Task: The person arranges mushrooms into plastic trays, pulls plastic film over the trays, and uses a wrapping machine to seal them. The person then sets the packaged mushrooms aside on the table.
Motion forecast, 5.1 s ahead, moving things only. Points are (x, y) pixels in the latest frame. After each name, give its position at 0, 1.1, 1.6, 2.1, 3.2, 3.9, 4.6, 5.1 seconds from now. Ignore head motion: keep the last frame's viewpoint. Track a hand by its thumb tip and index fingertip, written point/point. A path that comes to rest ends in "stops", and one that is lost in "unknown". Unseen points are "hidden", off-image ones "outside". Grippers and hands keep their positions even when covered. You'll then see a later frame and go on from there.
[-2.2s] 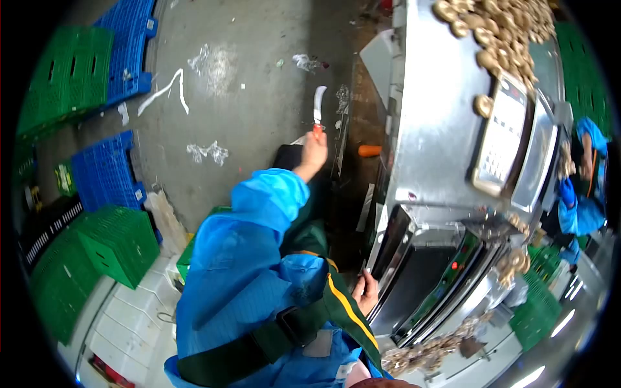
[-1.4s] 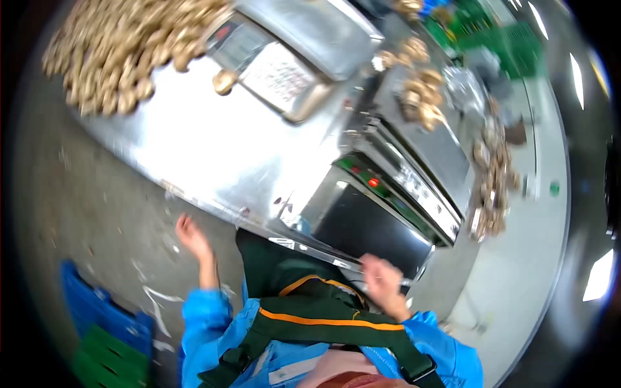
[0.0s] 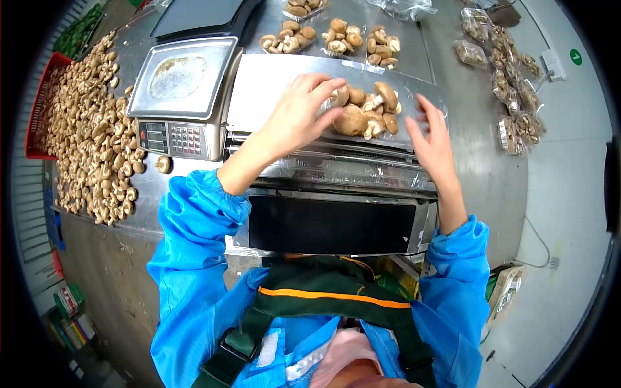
clear tray of mushrooms: (365, 111) (375, 112) (373, 111) (373, 109) (372, 112) (379, 113) stops
clear plastic film: (335, 173) (335, 173) (335, 173) (335, 173) (335, 173) (335, 173) (351, 168) (351, 180)
left hand: (342, 112)/(342, 80) (358, 103)/(361, 87) (341, 132)/(367, 77) (343, 125)/(346, 74) (350, 126)/(344, 84) (339, 121)/(328, 98) (277, 172)/(267, 167) (281, 195)/(273, 205)
right hand: (407, 123)/(420, 99) (397, 124)/(405, 100) (394, 119)/(401, 83) (395, 113)/(405, 77) (386, 126)/(391, 94) (425, 135)/(418, 121) (442, 182)/(444, 181) (438, 204)/(445, 211)

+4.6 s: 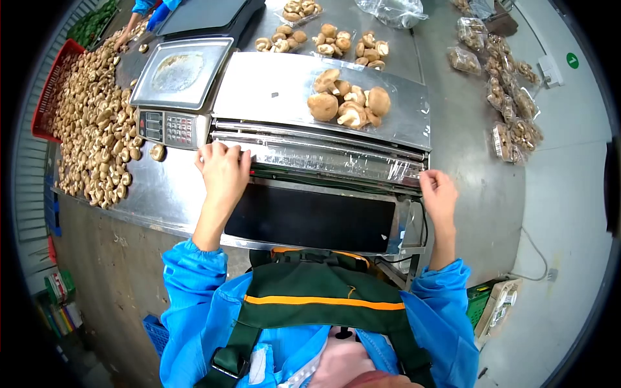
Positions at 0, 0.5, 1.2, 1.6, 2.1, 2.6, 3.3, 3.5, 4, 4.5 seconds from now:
clear tray of mushrooms: (348, 101) (348, 101) (349, 96) (343, 152) (322, 210) (305, 264) (488, 115) stops
clear plastic film: (330, 162) (326, 172) (347, 118) (348, 159) (325, 209) (309, 265) (321, 163) stops
left hand: (249, 152)/(241, 148) (247, 169)/(240, 181) (329, 61)/(337, 71) (305, 101)/(320, 121) (263, 188)/(267, 196) (281, 253)/(284, 256) (211, 77)/(213, 87) (195, 113)/(211, 132) (212, 51)/(226, 64) (259, 54)/(256, 52)
right hand: (420, 174)/(423, 174) (413, 193)/(421, 202) (383, 80)/(373, 84) (410, 134)/(388, 143) (385, 226)/(375, 233) (335, 256)/(329, 253) (483, 121)/(470, 113) (385, 60)/(381, 60) (335, 29)/(337, 37) (304, 32)/(304, 37)

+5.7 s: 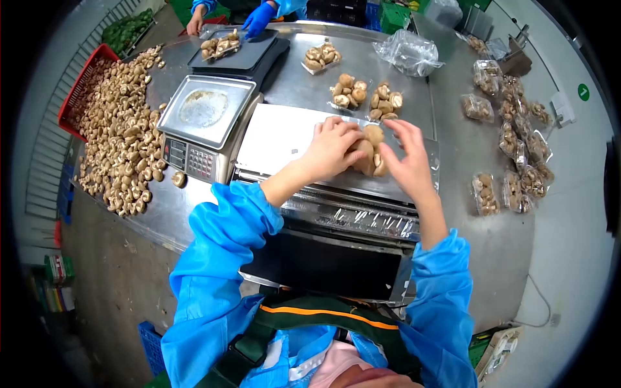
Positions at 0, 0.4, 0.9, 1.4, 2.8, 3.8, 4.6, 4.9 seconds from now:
clear tray of mushrooms: (363, 148) (352, 157) (357, 164) (357, 164) (328, 264) (417, 255) hidden hidden
clear tray of mushrooms: (220, 46) (220, 46) (220, 46) (220, 46) (220, 46) (279, 108) (355, 164) (355, 164)
clear plastic film: (340, 215) (340, 215) (336, 213) (337, 256) (329, 261) (342, 220) (342, 220) (332, 219)
left hand: (357, 155)/(362, 135) (344, 164)/(338, 131) (275, 202)/(263, 199) (243, 247)/(231, 263) (274, 234)/(279, 244) (291, 146)/(285, 115) (314, 204)/(310, 173) (283, 199)/(273, 203)
right hand: (385, 148)/(391, 124) (353, 166)/(357, 138) (406, 227)/(418, 229) (441, 279)/(446, 291) (381, 279)/(371, 285) (454, 239)/(446, 235) (413, 201)/(422, 200) (396, 227)/(402, 236)

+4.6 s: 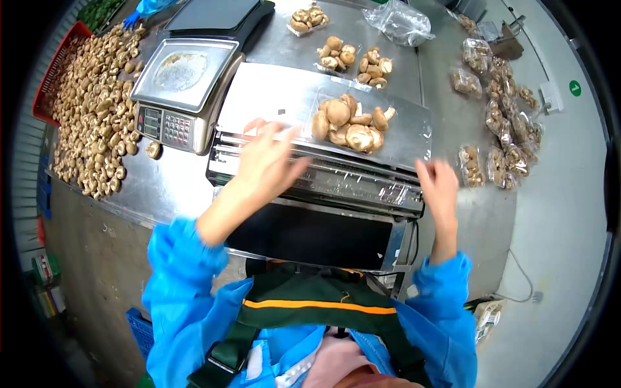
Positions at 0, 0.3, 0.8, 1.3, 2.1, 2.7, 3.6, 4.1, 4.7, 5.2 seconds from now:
clear tray of mushrooms: (351, 123) (351, 123) (351, 123) (347, 129) (319, 252) (310, 282) hidden hidden hidden hidden
clear plastic film: (335, 184) (325, 182) (355, 103) (346, 132) (315, 249) (312, 285) (317, 217) (319, 182) stops
left hand: (310, 165)/(306, 130) (272, 162)/(260, 166) (275, 21)/(303, 29) (316, 85)/(325, 99) (241, 211)/(248, 224) (295, 262)/(303, 267) (326, 63)/(318, 48) (313, 44)/(309, 33) (238, 79)/(254, 67) (270, 73)/(292, 73)
right hand: (412, 165)/(419, 164) (391, 192)/(397, 202) (473, 98)/(465, 89) (391, 115)/(377, 123) (396, 255)/(387, 267) (345, 311)/(331, 265) (354, 44)/(356, 41) (356, 51)/(354, 52) (358, 54)/(357, 55) (362, 51)/(361, 54)

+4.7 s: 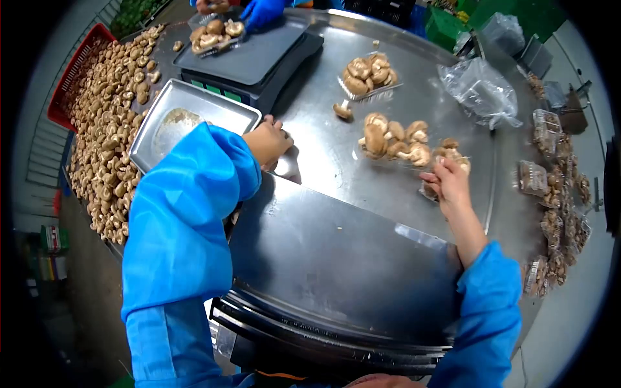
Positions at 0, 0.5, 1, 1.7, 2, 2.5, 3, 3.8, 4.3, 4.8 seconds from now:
clear tray of mushrooms: (396, 141) (406, 134) (410, 128) (386, 227) (363, 290) (309, 303) (319, 305) (342, 300) (370, 308) (386, 315)
clear tray of mushrooms: (216, 34) (216, 34) (216, 34) (216, 34) (216, 34) (216, 34) (216, 34) (216, 34) (308, 171) (324, 207)
brown mushroom: (327, 180) (327, 180) (327, 180) (327, 180) (327, 180) (265, 221) hidden hidden hidden hidden
left hand: (261, 164)/(286, 144) (304, 175)/(337, 177) (339, 137)/(346, 117) (403, 172)/(421, 144) (382, 310)/(387, 284) (226, 246)/(231, 237) (222, 247)/(231, 234) (200, 319)/(185, 299) (236, 244)/(194, 194) (312, 287)/(331, 247)
right hand: (437, 163)/(433, 160) (443, 160)/(439, 159) (446, 159)/(442, 157) (455, 183)/(452, 172) (422, 306)/(429, 286) (310, 342)/(313, 286) (325, 357)/(326, 307) (355, 332)/(354, 301) (375, 337)/(387, 315) (401, 352)/(426, 316)

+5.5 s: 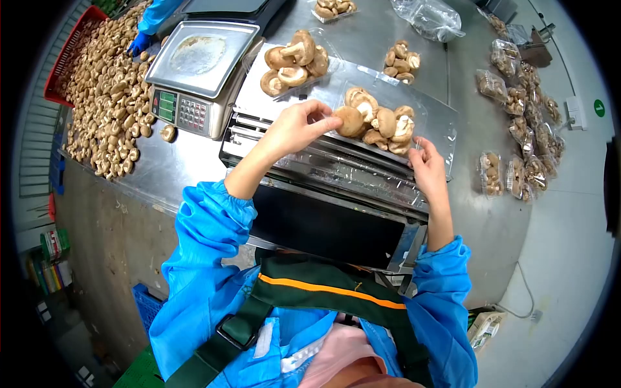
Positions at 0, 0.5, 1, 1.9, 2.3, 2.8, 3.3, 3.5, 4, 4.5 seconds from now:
clear tray of mushrooms: (376, 121) (381, 121) (378, 122) (380, 124) (384, 133) (346, 225) (308, 225) (305, 237) (304, 282) (536, 207)
clear plastic film: (340, 175) (340, 175) (342, 171) (377, 125) (375, 133) (339, 215) (306, 224) (301, 238) (299, 283) (323, 174)
left hand: (339, 122)/(331, 114) (361, 142)/(362, 120) (288, 155)/(269, 151) (379, 78)/(376, 80) (390, 98)/(384, 95) (284, 189)/(286, 199) (243, 202)/(251, 205) (224, 207)/(227, 213) (277, 260)/(287, 258) (291, 78)/(285, 34)
right hand: (412, 151)/(415, 140) (412, 152)/(414, 140) (411, 192)/(421, 201) (408, 95)/(402, 96) (430, 114)/(409, 121) (395, 232)/(377, 227) (366, 247)/(363, 244) (386, 256)/(376, 263) (326, 269)/(326, 263) (518, 236)/(510, 222)

